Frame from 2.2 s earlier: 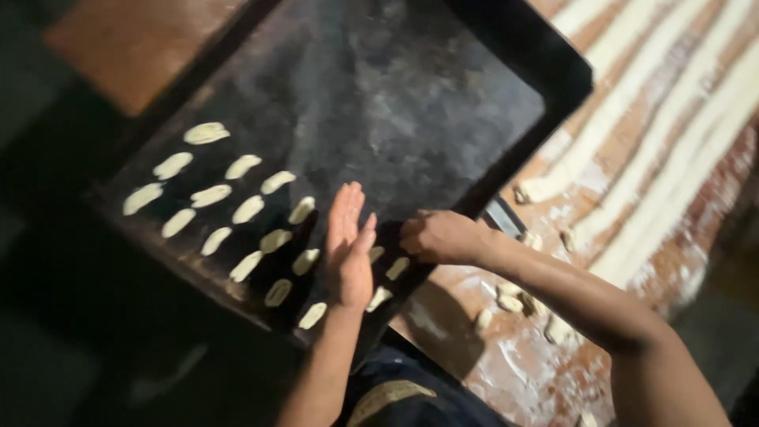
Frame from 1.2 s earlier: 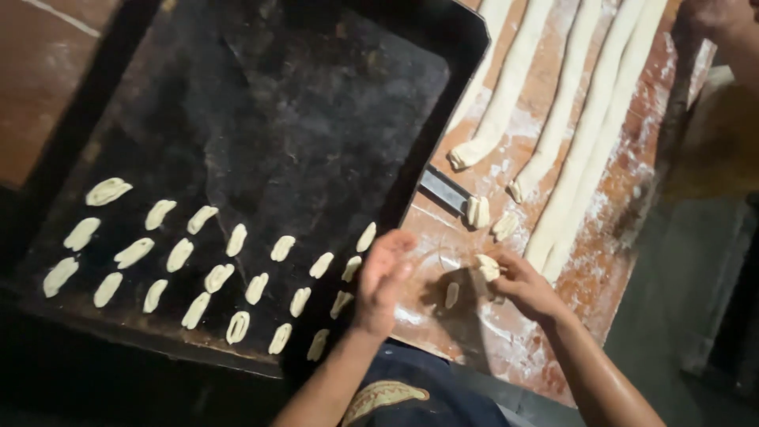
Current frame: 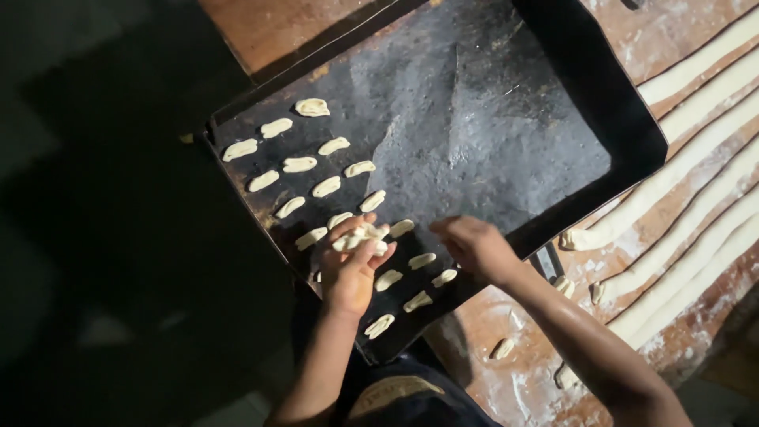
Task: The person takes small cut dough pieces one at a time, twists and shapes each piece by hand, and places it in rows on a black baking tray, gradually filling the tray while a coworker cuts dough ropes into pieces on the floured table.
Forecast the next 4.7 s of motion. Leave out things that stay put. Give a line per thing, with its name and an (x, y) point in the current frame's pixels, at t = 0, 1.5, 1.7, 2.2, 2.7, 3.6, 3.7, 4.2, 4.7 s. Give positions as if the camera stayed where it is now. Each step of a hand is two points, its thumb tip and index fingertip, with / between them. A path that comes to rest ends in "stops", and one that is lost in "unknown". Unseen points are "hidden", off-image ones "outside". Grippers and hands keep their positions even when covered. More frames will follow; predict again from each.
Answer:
first handful of cut dough pieces: (362, 240) (375, 225) (389, 224) (345, 214) (350, 220) hidden hidden hidden hidden
small folded dough piece: hidden hidden hidden (408, 199) (391, 184) (401, 187) stops
small folded dough piece: hidden hidden hidden hidden hidden (375, 227) (370, 230) (383, 172) (357, 127)
left hand: (376, 245)/(363, 220) (391, 236)/(381, 204) (396, 236)/(384, 204) (332, 214)/(347, 195) (347, 227)/(348, 199) (382, 230)/(374, 197) (379, 229)/(371, 196) (373, 209)/(343, 159) (406, 266)/(385, 214)
right hand: (449, 242)/(438, 223) (439, 222)/(428, 209) (440, 234)/(427, 216) (419, 205)/(414, 192) (406, 193)/(394, 178) (399, 161)/(389, 146) (401, 161)/(389, 146) (384, 183)/(373, 168) (500, 246)/(501, 220)

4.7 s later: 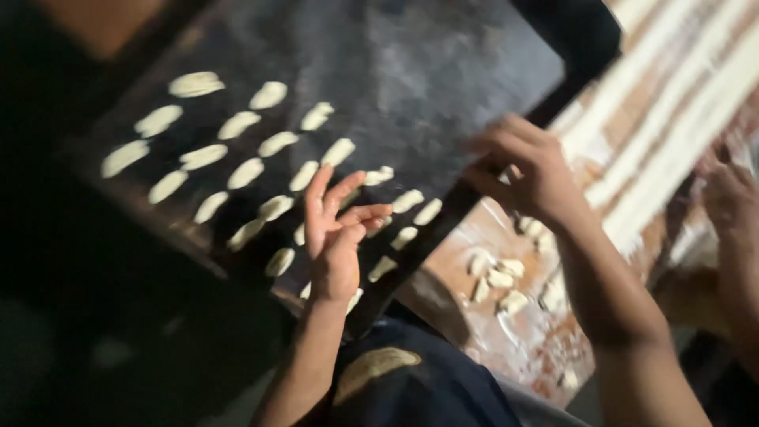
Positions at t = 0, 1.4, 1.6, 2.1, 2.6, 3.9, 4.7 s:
second handful of cut dough pieces: (505, 274) (308, 203) (269, 193) (234, 204) (240, 209) (412, 178) (395, 187)
small folded dough piece: hidden (352, 189) (316, 138) (241, 16) hidden (246, 27) (246, 27)
left hand: (359, 223)/(328, 169) (347, 203)/(336, 177) (315, 197)/(303, 171) (280, 207)/(267, 185) (286, 209)/(271, 188) (421, 181)/(418, 168) (398, 188)/(396, 176)
right hand: (464, 179)/(459, 150) (366, 200)/(349, 177) (329, 142)/(314, 126) (263, 25)/(249, 3) (251, 48)/(236, 31) (446, 173)/(436, 162) (451, 160)/(441, 148)

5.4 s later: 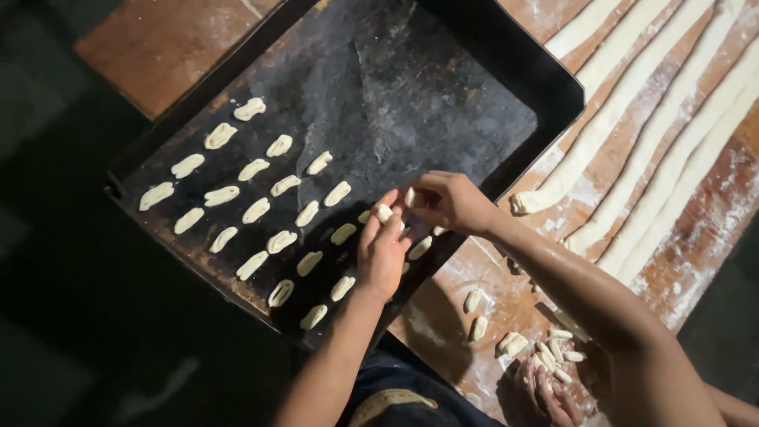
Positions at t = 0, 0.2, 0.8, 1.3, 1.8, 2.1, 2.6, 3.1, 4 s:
small folded dough piece: (382, 208) (382, 208) (382, 208) (382, 208) (382, 208) (381, 206) (381, 205) (380, 203) (397, 210)
small folded dough piece: (410, 197) (420, 211) (426, 209) (432, 206) (437, 203) stops
small folded dough piece: (384, 213) (374, 217) (349, 230) (347, 232) (344, 232) (388, 196) (399, 179) (418, 189) (418, 189)
small folded dough piece: (472, 301) (472, 301) (472, 301) (472, 301) (472, 301) (472, 301) (472, 301) (472, 301) (496, 317)
left hand: (393, 215)/(397, 193) (387, 223)/(389, 202) (359, 230)/(361, 209) (360, 232)/(361, 210) (357, 232)/(358, 210) (370, 202)/(378, 179) (386, 206)/(383, 199) (390, 209)/(383, 204) (385, 349)/(386, 319)
right hand: (413, 219)/(405, 192) (425, 208)/(413, 193) (435, 217)/(425, 210) (423, 229)/(407, 211) (411, 237)/(401, 225) (395, 219)/(386, 191) (413, 189)/(397, 182) (494, 220)/(498, 206) (482, 321)/(488, 306)

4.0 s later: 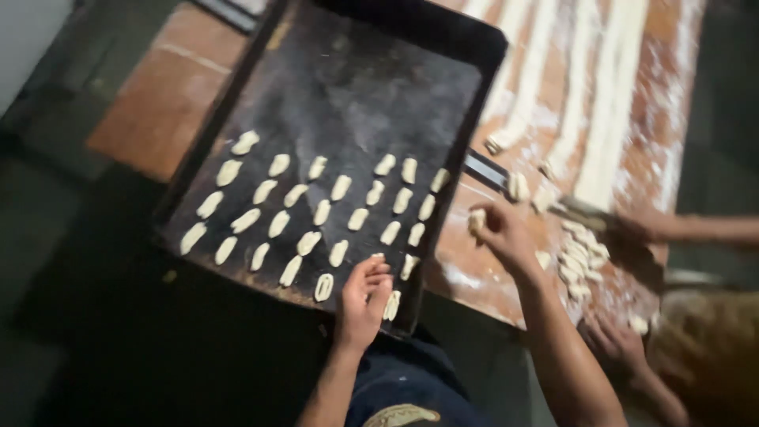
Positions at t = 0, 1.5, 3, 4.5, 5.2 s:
small folded dough piece: (477, 221) (335, 120) (322, 128) (334, 130) (334, 130)
small folded dough piece: hidden hidden hidden (412, 199) (251, 96)
small folded dough piece: hidden hidden hidden (406, 215) (278, 209)
left hand: (385, 275)/(377, 251) (301, 138)/(293, 133) (282, 131)/(278, 121) (397, 191)/(397, 177) (248, 179)/(238, 171)
right hand: (464, 226)/(464, 212) (320, 109)/(308, 103) (324, 120)/(317, 118) (417, 182)/(414, 162) (247, 82)/(235, 81)

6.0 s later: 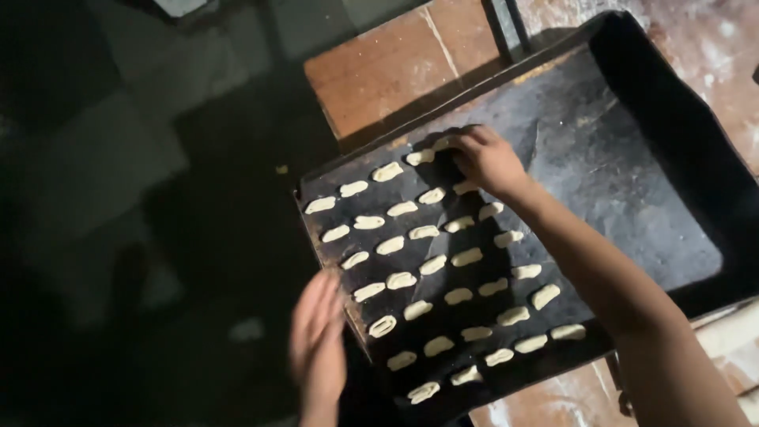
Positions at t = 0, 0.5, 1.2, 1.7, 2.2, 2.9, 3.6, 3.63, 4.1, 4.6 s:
small folded dough piece: (445, 144) (414, 138) (404, 125) stops
third handful of cut dough pieces: hidden hidden outside outside outside outside outside outside (515, 374) (412, 295)
small folded dough piece: hidden hidden hidden hidden hidden hidden hidden hidden (575, 426) (463, 286)
left hand: (343, 305)/(324, 267) (416, 362)/(402, 298) outside/(608, 397) outside outside outside outside outside (511, 375)/(509, 341) (420, 300)/(414, 271)
right hand: (455, 151)/(449, 134) (429, 142)/(418, 131) outside outside outside outside outside outside (530, 390)/(527, 361) (460, 273)/(453, 265)

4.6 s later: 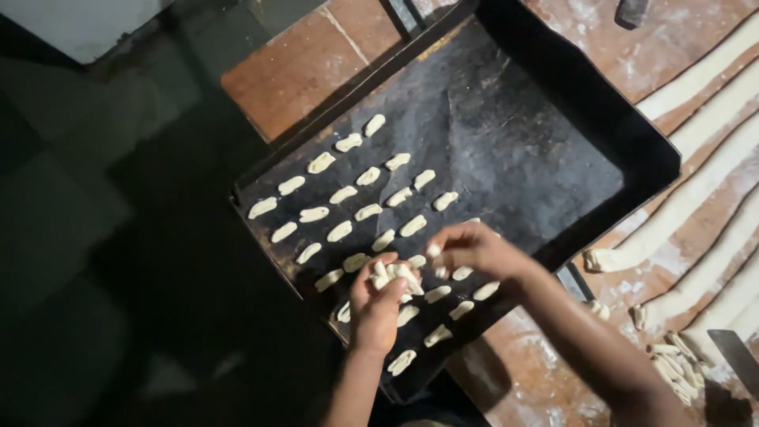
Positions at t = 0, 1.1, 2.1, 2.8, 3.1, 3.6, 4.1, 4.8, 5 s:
small folded dough piece: (397, 160) (397, 160) (394, 163) (373, 148) (383, 138) stops
third handful of cut dough pieces: (395, 278) (386, 193) (366, 249) (380, 240) (382, 219) (408, 192) stops
small folded dough piece: (434, 251) (384, 87) stops
small folded dough piece: hidden (393, 175) (405, 108) stops
small folded dough piece: hidden hidden hidden hidden hidden (421, 180) (415, 172) (436, 148) (439, 144)
left hand: (403, 283)/(394, 258) (398, 194)/(386, 177) (372, 252)/(366, 233) (387, 248)/(380, 223) (393, 224)/(383, 202) (419, 197)/(403, 177) (417, 191)/(400, 174) (405, 188)/(389, 173) (407, 194)/(392, 175)
right hand: (436, 253)/(429, 247) (409, 199)/(401, 188) (402, 157)/(392, 139) (381, 154)/(371, 143) (397, 156)/(386, 135) (427, 188)/(418, 175) (425, 173)/(416, 169) (448, 156)/(436, 145) (451, 170)/(442, 157)

